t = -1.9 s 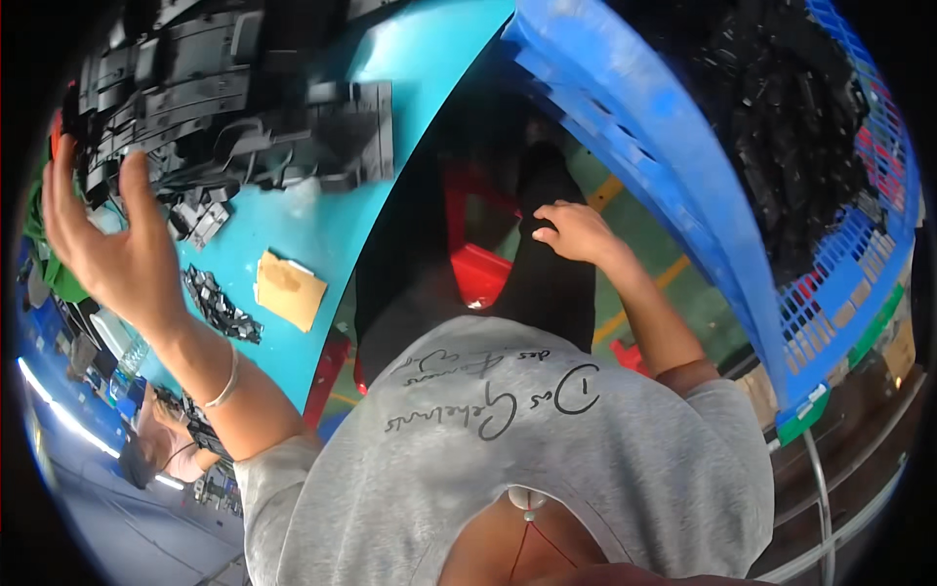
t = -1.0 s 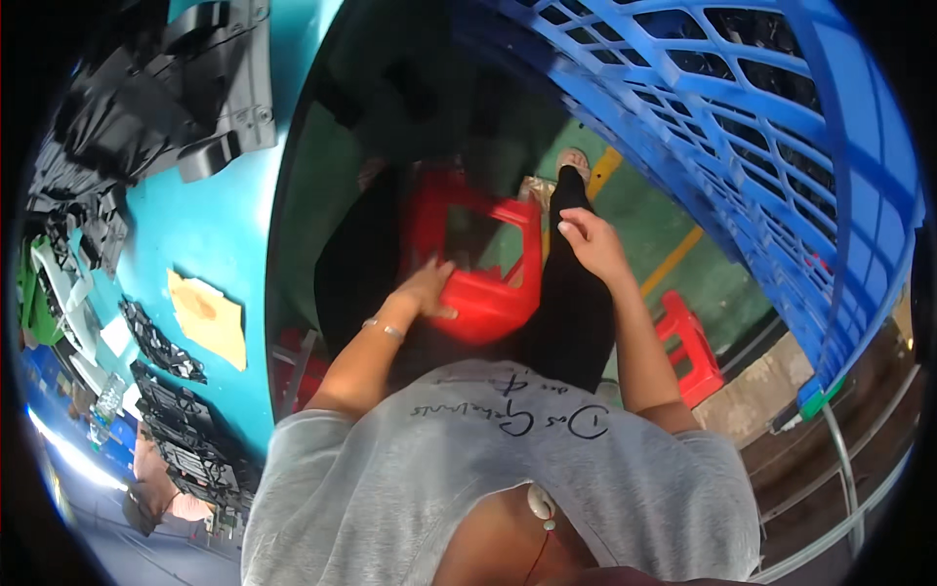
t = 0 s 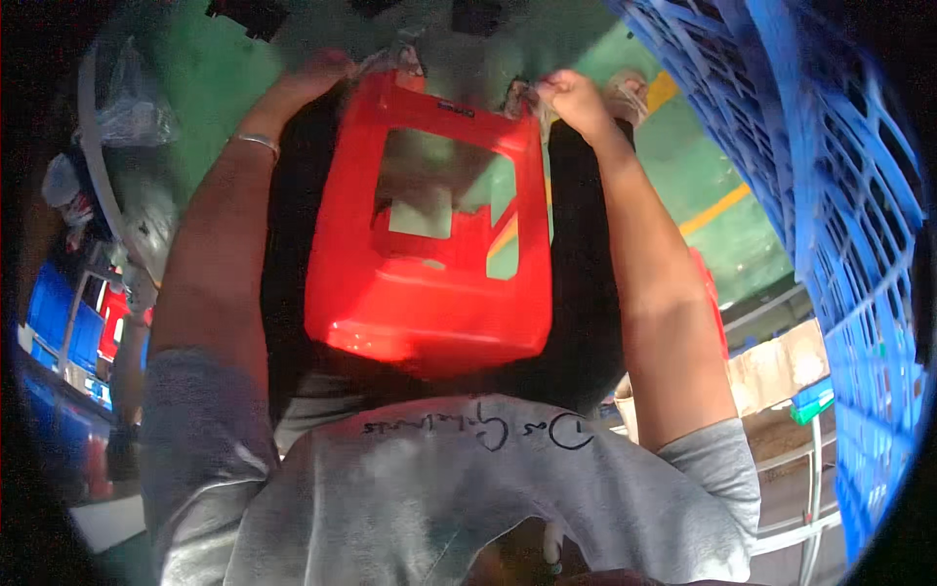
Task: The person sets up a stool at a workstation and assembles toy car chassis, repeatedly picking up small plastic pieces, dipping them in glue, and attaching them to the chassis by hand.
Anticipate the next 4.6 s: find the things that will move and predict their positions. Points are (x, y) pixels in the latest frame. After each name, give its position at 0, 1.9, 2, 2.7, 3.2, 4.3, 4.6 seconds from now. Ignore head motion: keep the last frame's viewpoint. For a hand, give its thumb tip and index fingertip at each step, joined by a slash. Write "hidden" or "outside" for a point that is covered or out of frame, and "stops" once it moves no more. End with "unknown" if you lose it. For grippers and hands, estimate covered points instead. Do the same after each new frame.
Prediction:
black toy car chassis: (373, 6) (543, 10) (559, 23) hidden hidden hidden hidden
black toy car chassis: (249, 15) outside outside (250, 551) outside hidden hidden
left hand: (357, 95)/(347, 85) (393, 32)/(415, 26) (387, 44)/(405, 33) (334, 408)/(318, 385) (288, 435)/(281, 412) (289, 391)/(301, 383) (301, 377)/(317, 376)
right hand: (533, 90)/(540, 88) (610, 104)/(613, 83) (622, 122)/(632, 103) unknown

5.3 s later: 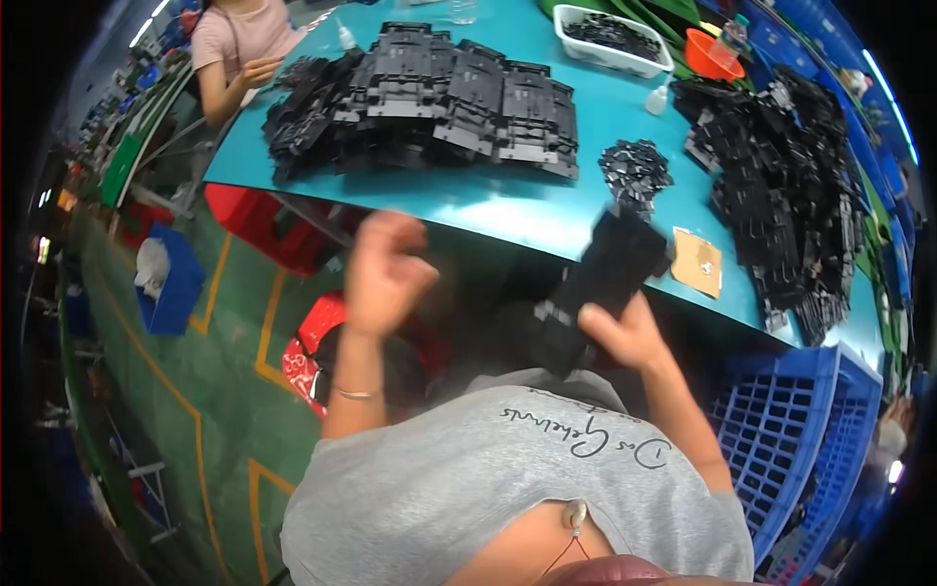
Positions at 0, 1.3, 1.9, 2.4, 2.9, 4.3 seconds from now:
black toy car chassis: (600, 290) (549, 112) (561, 127) (552, 128) (552, 135) (645, 230)
black toy car chassis: (310, 114) (310, 114) (311, 66) (319, 74) (315, 84) (302, 89)
left hand: (438, 273)/(417, 229) (386, 140)/(349, 82) (323, 79)/(300, 73) (330, 99)/(316, 87) (324, 109)/(314, 95) unknown
right hand: (581, 308)/(579, 278) (528, 122)/(531, 121) (547, 133)/(551, 125) (539, 136)/(541, 134) (539, 142)/(541, 142) (622, 254)/(630, 198)

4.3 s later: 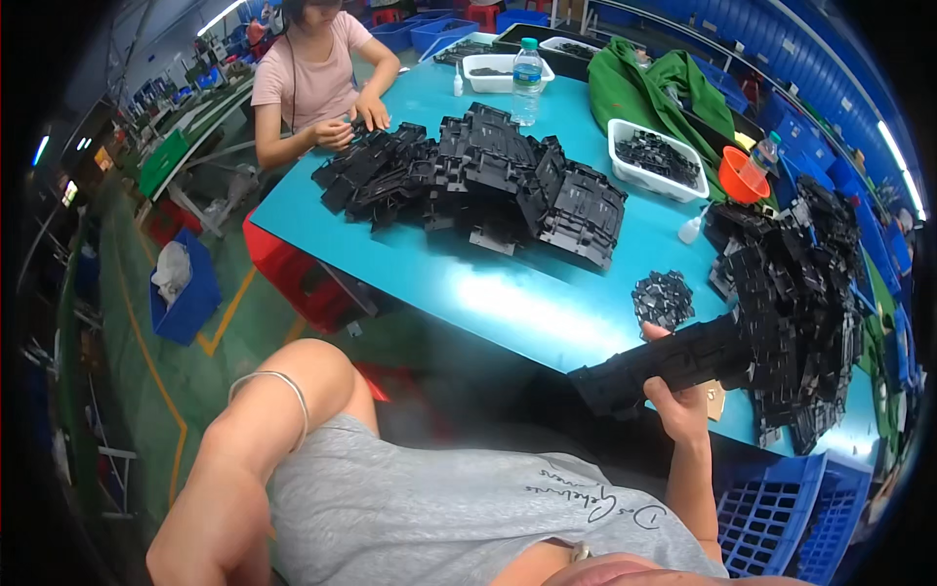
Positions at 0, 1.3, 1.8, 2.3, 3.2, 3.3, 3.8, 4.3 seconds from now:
black toy car chassis: (666, 363) (674, 420) (647, 404) (596, 308) (643, 229) stops
small black plastic piece: hidden hidden hidden hidden (655, 333) (657, 332) (709, 342) (719, 402)
right hand: (644, 383)/(658, 333) (654, 438)/(659, 406) (637, 430)/(625, 415) (705, 373)/(705, 368) (658, 337)/(666, 335) (663, 333)/(669, 331) (710, 344)/(712, 346) (724, 406)/(724, 402)

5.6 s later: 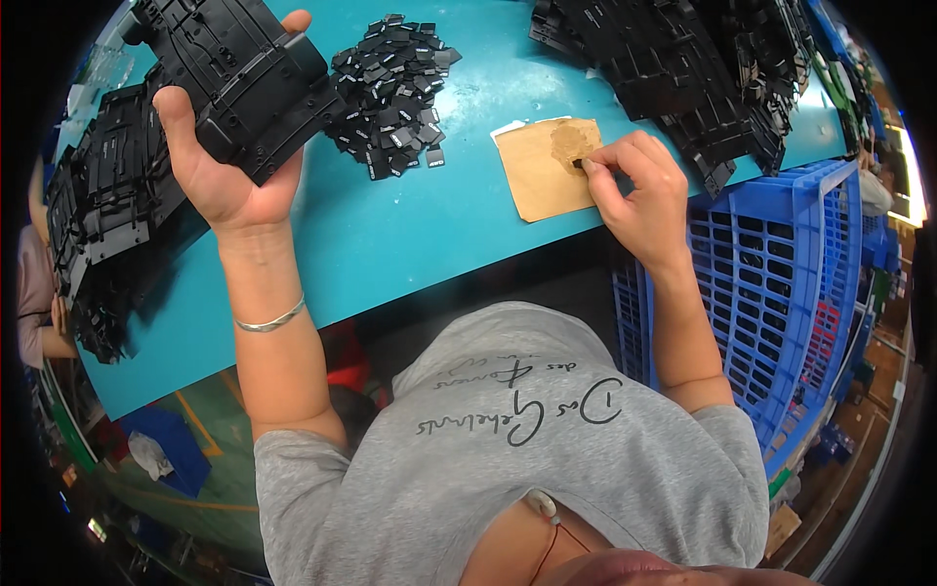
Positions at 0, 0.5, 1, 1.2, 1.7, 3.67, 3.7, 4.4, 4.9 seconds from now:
black toy car chassis: (234, 66) (244, 70) (262, 67) (260, 70) (294, 42) (331, 86) (330, 87) (341, 73) (338, 73)
small black plastic piece: (580, 163) (581, 162) (576, 161) (574, 161) (578, 160) (578, 163) (578, 163) (584, 150) (504, 109)
left hand: (158, 100)/(242, 20) (154, 111)/(264, 14) (188, 83)/(300, 12) (178, 94)/(287, 14) (266, 53)/(308, 26) (267, 64)/(353, 19) (262, 63)/(354, 18) (268, 50)/(371, 14) (279, 56)/(366, 27)
right hand: (600, 161)/(600, 163) (601, 164)/(601, 163) (599, 163)/(597, 160) (593, 162)/(594, 160) (599, 157)/(601, 155) (604, 178)/(597, 170) (604, 178)/(596, 169) (597, 145)/(592, 146) (517, 107)/(502, 115)

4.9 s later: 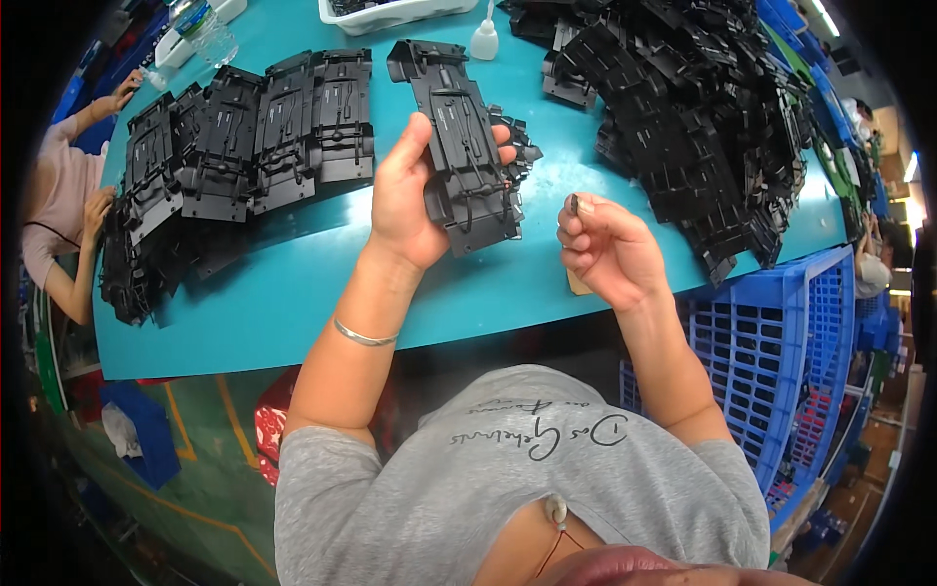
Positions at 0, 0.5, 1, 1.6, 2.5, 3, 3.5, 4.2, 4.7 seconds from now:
black toy car chassis: (457, 144) (458, 139) (466, 139) (469, 141) (422, 127) (423, 126) (414, 128) stops
small black plastic piece: (574, 204) (568, 207) (487, 236) (478, 237) hidden hidden hidden hidden hidden
small black plastic piece: hidden hidden hidden hidden (533, 154) (534, 157) (567, 177) (612, 258) (616, 251)
left hand: (415, 112)/(484, 113) (417, 109)/(483, 113) (430, 113)/(486, 110) (444, 115)/(474, 97) (388, 108)/(436, 97) (381, 108)/(445, 98) (378, 107)/(436, 94) unknown
right hand: (584, 204)/(571, 208) (574, 208)/(566, 206) (501, 242)/(501, 228) (499, 241)/(496, 230) (560, 159)/(554, 144) (545, 156)/(552, 150) (573, 174)/(563, 165) (628, 267)/(627, 262) (628, 255)/(627, 254)

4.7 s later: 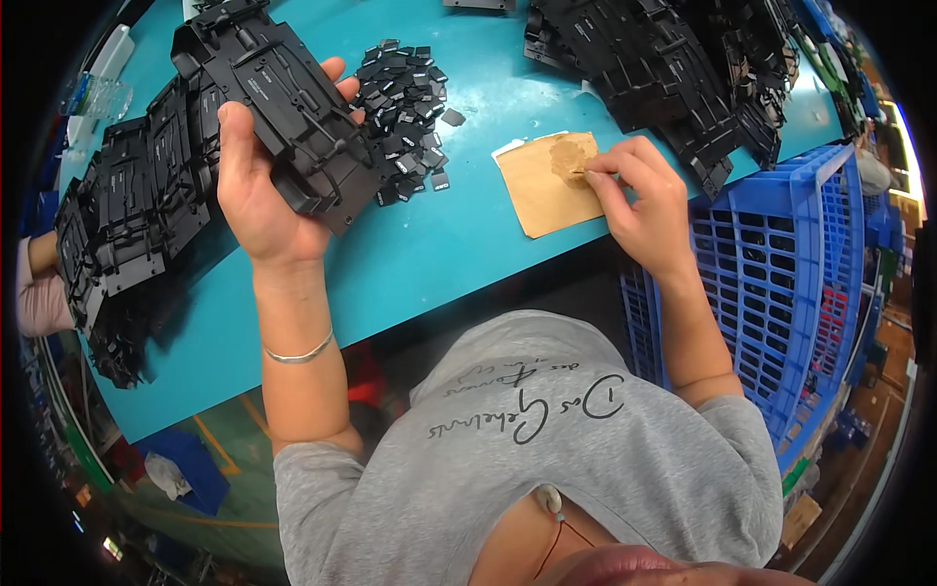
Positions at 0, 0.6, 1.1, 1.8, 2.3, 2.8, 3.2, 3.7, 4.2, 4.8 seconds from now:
black toy car chassis: (281, 110) (287, 109) (292, 109) (293, 109) (290, 104) (298, 106) (299, 108) (285, 120) (284, 97) (317, 109)
small black plastic piece: (578, 173) (578, 174) (580, 168) (586, 174) (627, 138) (581, 177) (582, 176) hidden hidden (575, 126)
right hand: (595, 175)/(593, 173) (595, 169)/(598, 171) (598, 166)/(599, 165) (602, 174)/(606, 175) (636, 137)/(628, 148) (597, 176)/(599, 171) (598, 175)/(599, 172) (576, 176)/(581, 175) (559, 167)/(558, 166) (583, 129)/(572, 135)

